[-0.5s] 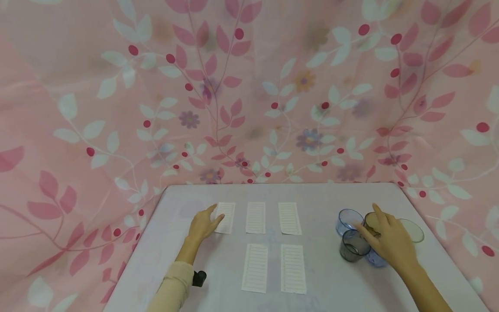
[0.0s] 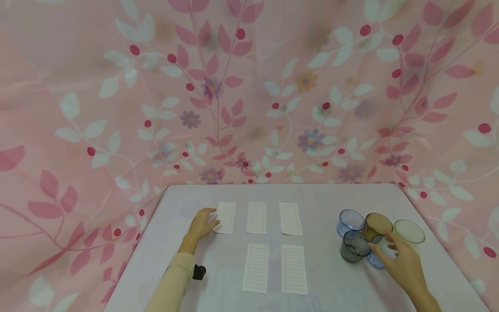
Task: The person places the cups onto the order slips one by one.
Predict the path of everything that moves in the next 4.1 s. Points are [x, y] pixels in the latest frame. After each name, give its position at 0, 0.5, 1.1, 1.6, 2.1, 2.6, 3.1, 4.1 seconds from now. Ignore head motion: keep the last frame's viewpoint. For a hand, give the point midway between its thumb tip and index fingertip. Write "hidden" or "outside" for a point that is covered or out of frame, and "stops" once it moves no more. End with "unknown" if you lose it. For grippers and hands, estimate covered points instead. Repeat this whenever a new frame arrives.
blue glass cup: [378, 256] [378, 256] [378, 256] [378, 256] [384, 251] [384, 251] [392, 255] [361, 236]
right hand: [377, 240] [378, 250] [391, 255] [390, 255] [392, 254] [390, 252] [399, 254] [366, 235]

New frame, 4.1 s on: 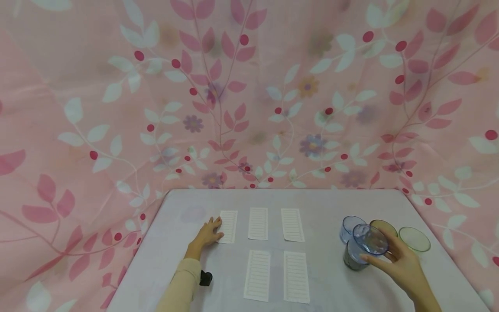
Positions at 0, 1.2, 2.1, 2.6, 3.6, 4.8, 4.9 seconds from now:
blue glass cup: [368, 244] [318, 213] [274, 198] [252, 203] [231, 214] [227, 216] [228, 216]
right hand: [371, 242] [319, 211] [276, 196] [252, 202] [230, 213] stops

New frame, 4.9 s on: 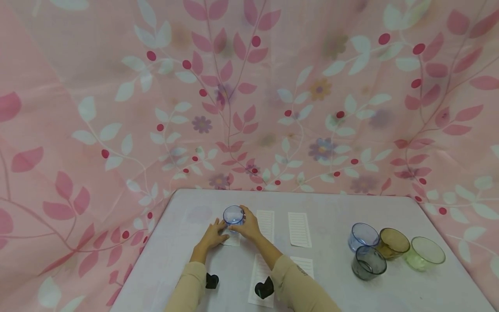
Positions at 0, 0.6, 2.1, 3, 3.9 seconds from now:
left hand: [225, 231] [228, 229] [225, 231] [232, 236] [260, 227]
right hand: [233, 217] [240, 218] [348, 244] [389, 261] [390, 262]

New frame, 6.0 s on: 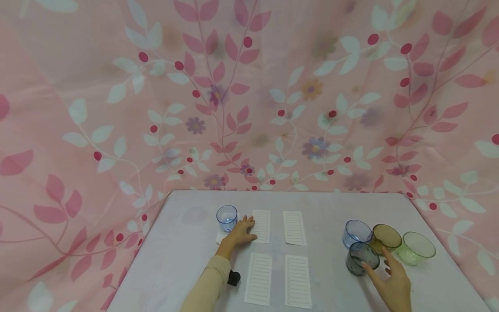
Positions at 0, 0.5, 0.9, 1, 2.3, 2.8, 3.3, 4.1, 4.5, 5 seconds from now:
dark gray glass cup: [363, 258] [363, 259] [363, 259] [363, 259] [321, 227] [301, 213] [287, 207] [265, 209] [261, 212] [262, 215]
right hand: [374, 258] [366, 259] [366, 259] [366, 259] [326, 227] [304, 212] [289, 206] [266, 207] [262, 210] [262, 214]

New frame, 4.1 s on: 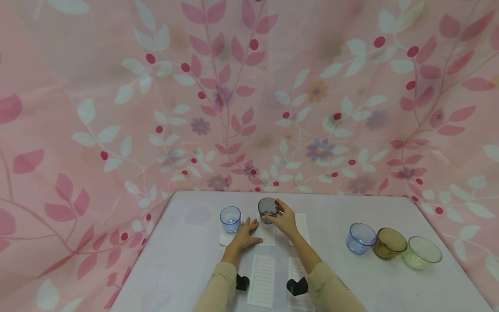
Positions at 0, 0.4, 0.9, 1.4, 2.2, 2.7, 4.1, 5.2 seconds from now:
left hand: [259, 233] [259, 233] [259, 232] [259, 233] [258, 233] [258, 233] [257, 234] [293, 233]
right hand: [269, 209] [266, 212] [266, 215] [266, 217] [282, 224] [309, 233] [374, 255] [377, 257]

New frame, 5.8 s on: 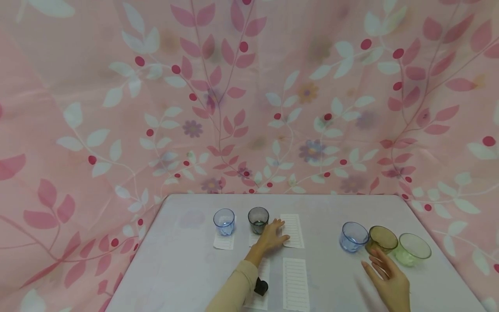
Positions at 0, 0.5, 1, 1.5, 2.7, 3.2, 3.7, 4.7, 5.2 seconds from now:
blue glass cup: [354, 237] [354, 237] [354, 237] [353, 236] [342, 229] [329, 221] [315, 216] [296, 215] [293, 218]
right hand: [370, 257] [370, 251] [363, 238] [358, 240] [345, 229] [331, 220] [316, 215] [298, 214] [294, 216]

